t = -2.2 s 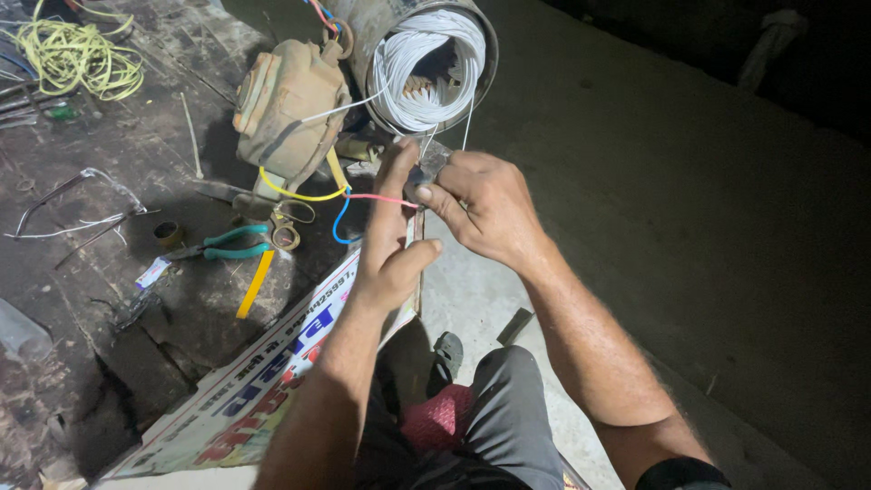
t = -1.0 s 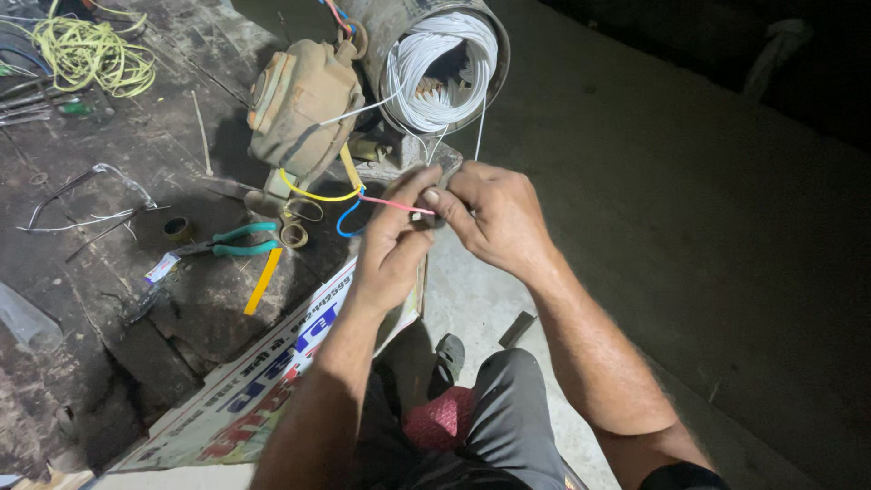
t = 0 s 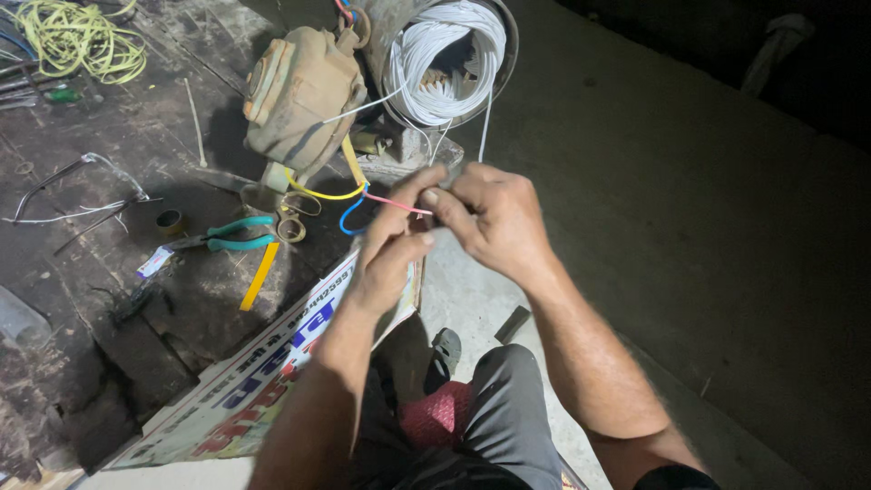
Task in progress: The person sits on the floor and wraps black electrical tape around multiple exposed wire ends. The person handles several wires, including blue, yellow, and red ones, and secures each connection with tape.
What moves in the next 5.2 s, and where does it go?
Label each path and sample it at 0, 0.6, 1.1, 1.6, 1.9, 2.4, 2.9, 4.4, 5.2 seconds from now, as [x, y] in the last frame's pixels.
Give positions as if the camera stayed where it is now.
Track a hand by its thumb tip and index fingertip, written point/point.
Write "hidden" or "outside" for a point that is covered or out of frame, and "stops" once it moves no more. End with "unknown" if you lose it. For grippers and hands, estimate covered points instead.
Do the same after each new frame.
black electrical tape roll: [433, 214] [403, 220] [431, 239] [420, 211] [422, 192] [411, 227] [426, 211] [415, 214] [418, 364]
red wire: [406, 207] [375, 205] [404, 215] [385, 202] [402, 208] [386, 210] [399, 203] [442, 210] [415, 191]
left hand: [434, 231]/[433, 172] [403, 214]/[411, 240] [421, 232]/[433, 192] [409, 207]/[418, 232] [408, 218]/[422, 167] [384, 216]/[413, 197] [430, 258]/[414, 174] [415, 217]/[421, 186] [383, 196]/[384, 192]
right hand: [435, 201]/[452, 207] [432, 230]/[433, 213] [435, 213]/[450, 211] [427, 240]/[434, 218] [429, 209]/[445, 218] [427, 237]/[432, 216] [422, 205]/[435, 220] [424, 223]/[424, 180] [424, 375]/[401, 378]

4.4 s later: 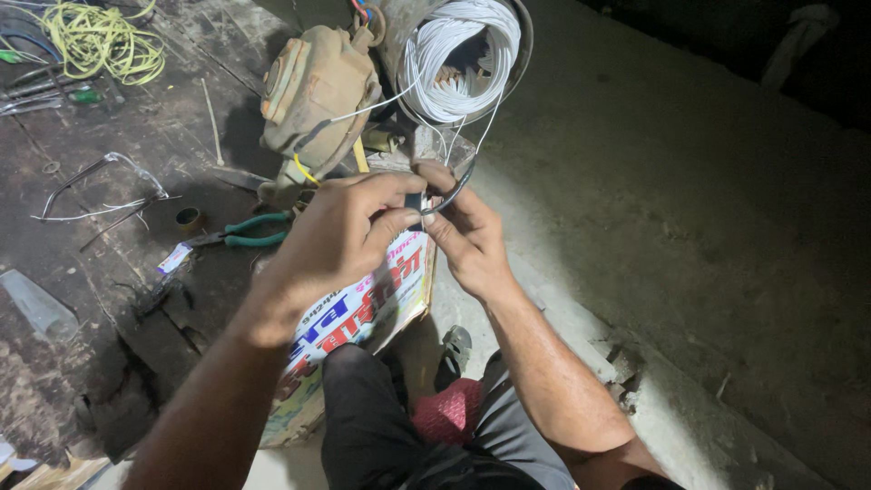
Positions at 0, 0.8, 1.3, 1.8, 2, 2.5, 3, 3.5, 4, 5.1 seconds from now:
black electrical tape roll: [415, 208] [419, 358] [434, 350] [449, 287] [456, 268] [445, 285] [453, 217] [460, 206] [461, 203] [428, 237]
red wire: [441, 204] [412, 185] [407, 186] [412, 194] [387, 204] [387, 204] [387, 204] [421, 38] [402, 167] [402, 167]
blue wire: [327, 217] [327, 217] [327, 217] [327, 217] [327, 217] [327, 217] [337, 219] [376, 211] [406, 215] [379, 230]
left hand: [414, 212]/[419, 180] [381, 191]/[383, 187] [381, 189]/[386, 179] [389, 195]/[384, 176] [405, 259]/[404, 231] [426, 281]/[418, 270] [436, 243]/[433, 208] [407, 58]/[416, 40] [397, 242]/[384, 182] [383, 239]/[386, 190]
right hand: [424, 217]/[424, 175] [424, 369]/[402, 372] [418, 341]/[404, 340] [446, 276]/[432, 269] [457, 260]/[446, 244] [443, 278]/[438, 264] [452, 211]/[447, 194] [459, 200]/[446, 185] [460, 198]/[449, 182] [430, 225]/[418, 205]

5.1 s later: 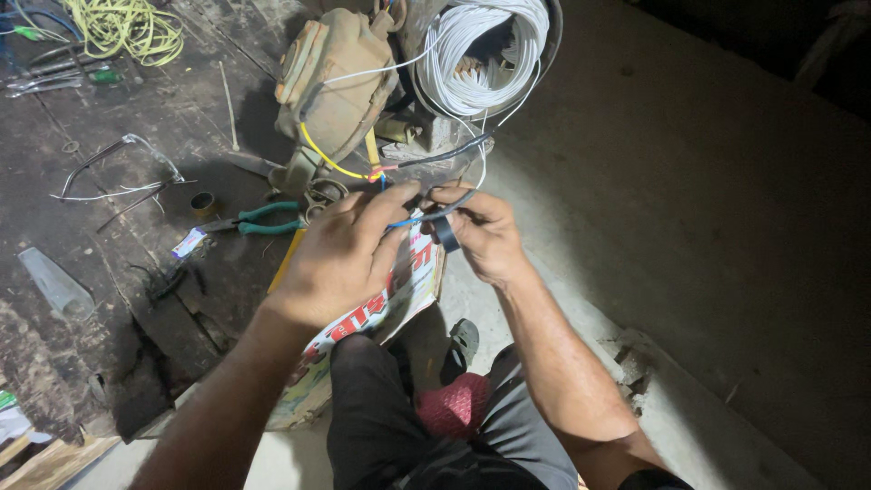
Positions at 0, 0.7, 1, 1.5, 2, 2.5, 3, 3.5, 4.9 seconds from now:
black electrical tape roll: [446, 231] [422, 233] [420, 238] [424, 244] [428, 251] [428, 228] [442, 220] [461, 254] [468, 249]
blue wire: [406, 223] [422, 222] [415, 222] [421, 226] [433, 222] [396, 193] [407, 188] stops
left hand: [403, 232]/[409, 182] [404, 228]/[410, 198] [401, 233]/[406, 206] [394, 233]/[403, 221] [417, 235]/[402, 233] [398, 252]/[393, 247] [426, 237]/[413, 237] [428, 247]/[420, 246] [429, 251]/[425, 239]
right hand: [449, 220]/[438, 198] [425, 220]/[425, 184] [422, 226]/[420, 192] [424, 230]/[420, 196] [428, 238]/[425, 195] [440, 258]/[437, 198] [449, 209]/[430, 192] [459, 231]/[448, 239] [474, 229]/[455, 236]

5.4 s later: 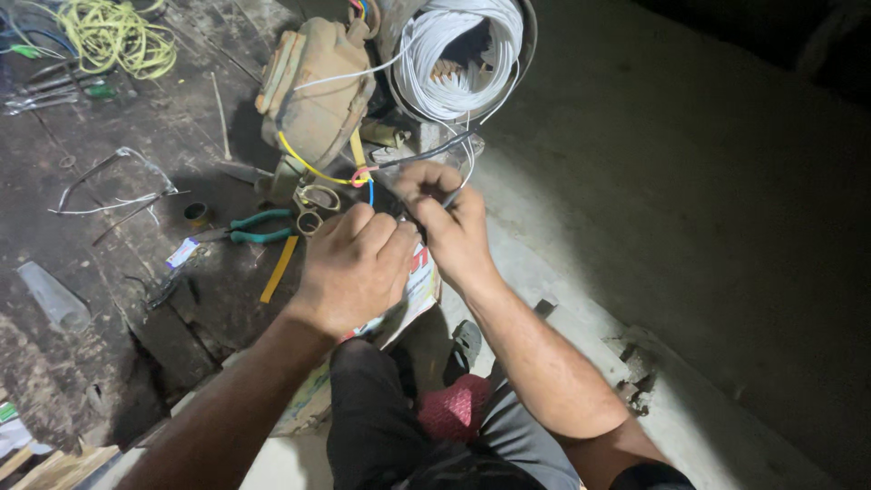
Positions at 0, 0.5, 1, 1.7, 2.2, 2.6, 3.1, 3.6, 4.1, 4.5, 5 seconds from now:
black electrical tape roll: [412, 207] [436, 244] [435, 245] [441, 242] [452, 232] [407, 195] [441, 238] [448, 231] [429, 210] [440, 236] [434, 208]
left hand: [410, 257]/[410, 241] [419, 237]/[414, 236] [404, 260]/[399, 256] [409, 242]/[416, 226] [409, 237]/[409, 227] [411, 246]/[402, 244] [414, 236]/[414, 230] [415, 247]/[413, 230] [421, 242]/[421, 224] [423, 228]/[412, 233] [427, 241]/[415, 242]
right hand: [413, 201]/[409, 187] [438, 234]/[427, 218] [473, 248]/[443, 252] [442, 232]/[428, 217] [453, 216]/[442, 229] [425, 211]/[425, 200] [439, 228]/[425, 213] [468, 218]/[446, 228] [425, 189]/[416, 185] [444, 227]/[434, 218] [483, 236]/[469, 247]

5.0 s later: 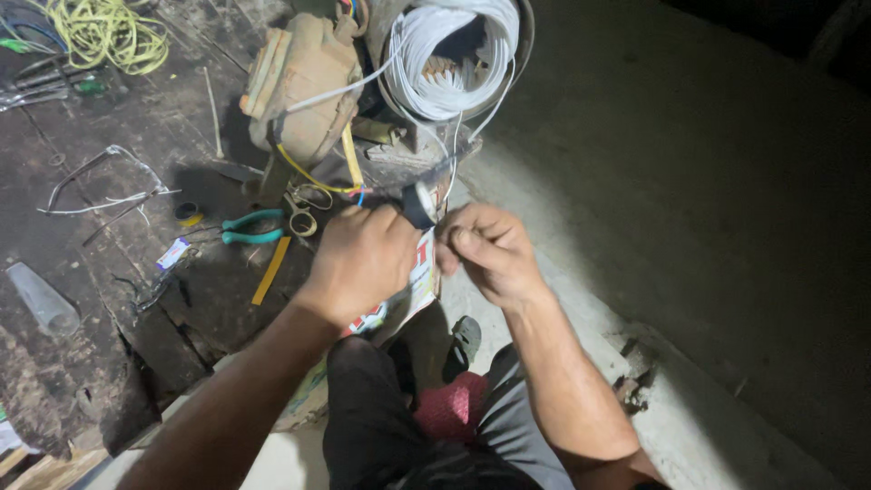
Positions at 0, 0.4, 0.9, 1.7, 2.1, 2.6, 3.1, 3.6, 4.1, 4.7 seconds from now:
black electrical tape roll: [421, 206] [415, 184] [433, 224] [421, 186] [437, 221] [434, 215] [438, 218] [443, 203] [435, 208] [437, 218]
left hand: [414, 239]/[402, 240] [424, 237]/[412, 234] [412, 222]/[406, 239] [424, 233]/[421, 223] [415, 221]/[413, 224] [418, 226]/[406, 231] [416, 216]/[422, 197] [417, 227]/[412, 215] [420, 216]/[411, 209] [409, 226]/[406, 209]
right hand: [470, 233]/[457, 244] [417, 188]/[415, 168] [436, 216]/[425, 204] [423, 178]/[424, 169] [438, 214]/[422, 202] [473, 215]/[442, 218] [438, 189]/[415, 195] [467, 189]/[442, 198] [428, 175]/[409, 184] [469, 220]/[439, 202]

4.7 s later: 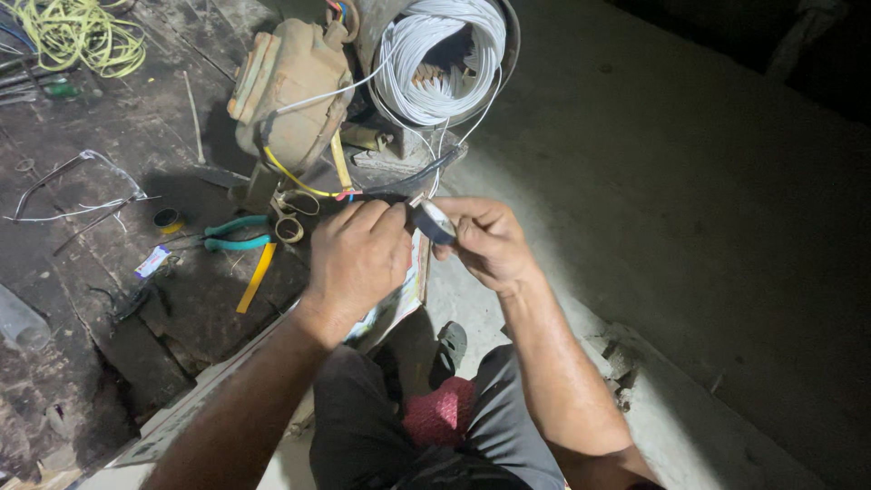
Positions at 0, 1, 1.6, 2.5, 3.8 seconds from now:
black electrical tape roll: [434, 223] [404, 202] [408, 197] [439, 231] [431, 233]
blue wire: [350, 199] [347, 201] [359, 236] stops
left hand: [407, 231]/[405, 213] [415, 229]/[402, 226] [403, 231]/[390, 196] [425, 220]/[417, 203] [415, 231]/[422, 203]
right hand: [467, 226]/[436, 207] [424, 217]/[414, 190] [416, 190]/[420, 168] [435, 197]/[434, 200] [438, 213]/[430, 205]

